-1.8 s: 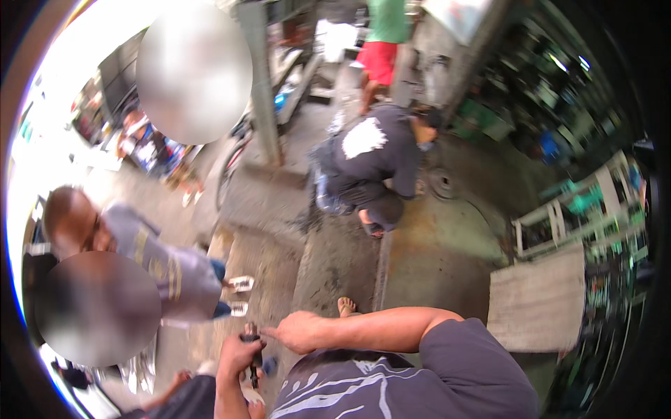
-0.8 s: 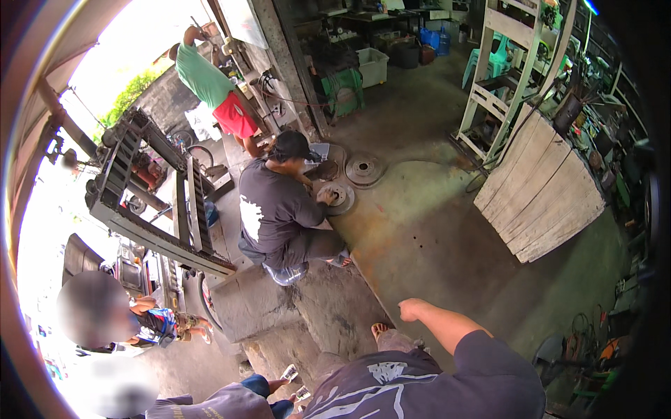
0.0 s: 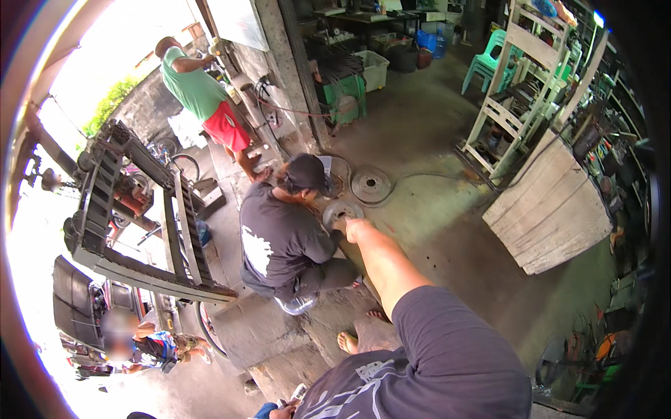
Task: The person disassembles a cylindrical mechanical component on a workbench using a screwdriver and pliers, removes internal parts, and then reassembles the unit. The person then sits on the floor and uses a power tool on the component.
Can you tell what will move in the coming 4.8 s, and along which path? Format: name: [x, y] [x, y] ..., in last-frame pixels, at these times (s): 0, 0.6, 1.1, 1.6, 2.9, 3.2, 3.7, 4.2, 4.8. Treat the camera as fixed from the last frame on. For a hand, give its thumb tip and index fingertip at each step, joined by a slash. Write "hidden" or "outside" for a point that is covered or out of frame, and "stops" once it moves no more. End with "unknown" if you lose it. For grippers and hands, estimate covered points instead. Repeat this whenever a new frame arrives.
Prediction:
left hand: [296, 397]/[294, 396] [295, 386]/[294, 386] [293, 385]/[292, 384] [290, 383]/[290, 381] [305, 382]/[305, 379] stops
right hand: [355, 233]/[348, 216] [357, 223]/[347, 206] [357, 224]/[355, 221] [366, 240]/[366, 239] [367, 231]/[360, 215] [349, 218]/[339, 203] [336, 210]/[328, 196] [339, 213]/[332, 199] [343, 222]/[340, 209]

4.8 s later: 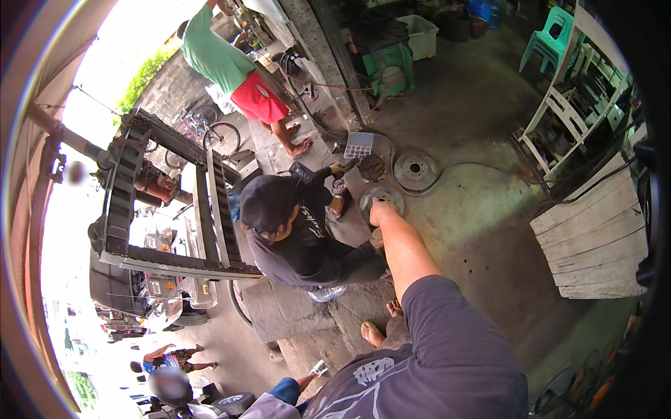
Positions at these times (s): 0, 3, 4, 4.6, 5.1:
black corded die grinder: hidden hidden outside outside [459, 418]
cylindrical motor armature: hidden [323, 345] [456, 402] [479, 413] [482, 401]
small metal grinder bit: hidden hidden outside outside [480, 418]
left hand: [314, 376]/[318, 371] [327, 351]/[320, 343] [444, 399]/[455, 390] [473, 411]/[482, 408] [480, 396]/[489, 396]

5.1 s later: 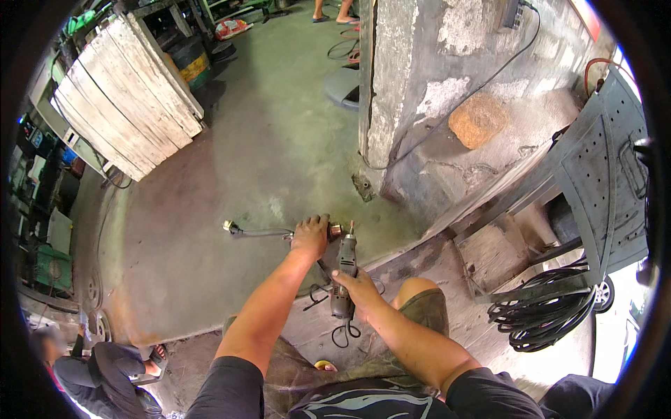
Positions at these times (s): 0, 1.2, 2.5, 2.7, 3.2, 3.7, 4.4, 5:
black corded die grinder: [344, 278] [314, 274] [297, 287] [293, 288] [290, 283] [293, 286] [295, 284] [298, 279]
small metal grinder bit: [351, 225] [325, 247] hidden hidden hidden hidden hidden hidden
left hand: [321, 238]/[322, 218] [325, 295]/[303, 262] [319, 294]/[324, 286] [311, 291]/[315, 285] [302, 283]/[308, 267] [306, 286]/[314, 271] [313, 279]/[318, 265] [308, 273]/[309, 257]
right hand: [332, 272]/[334, 272] [322, 254]/[317, 253] [345, 299]/[352, 296] [339, 293]/[344, 287] [333, 279]/[333, 268] [335, 278]/[340, 275] [342, 273]/[343, 266] [333, 257]/[330, 252]

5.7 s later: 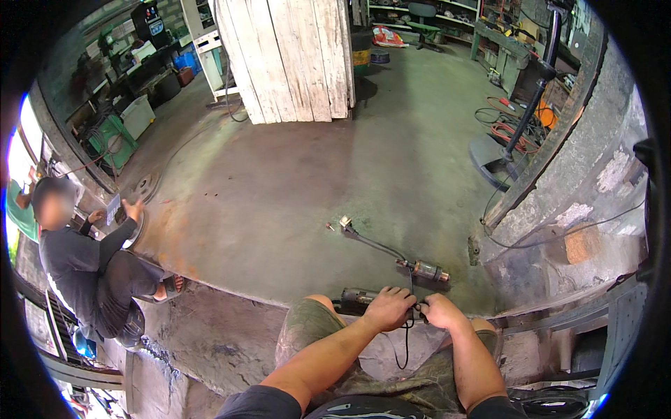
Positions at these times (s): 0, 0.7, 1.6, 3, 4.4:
black corded die grinder: [375, 303] [369, 299] hidden [369, 306] [363, 291]
small metal grinder bit: [330, 226] [330, 226] [330, 226] [363, 236] [404, 286]
left hand: [408, 311]/[410, 301] [407, 305]/[408, 295] [430, 306]/[436, 295] [410, 310]/[406, 299] [400, 291]/[397, 281]
right hand: [418, 307]/[424, 308] [436, 296]/[436, 296] [254, 249]/[253, 218] [367, 240]/[366, 234] [407, 286]/[404, 282]

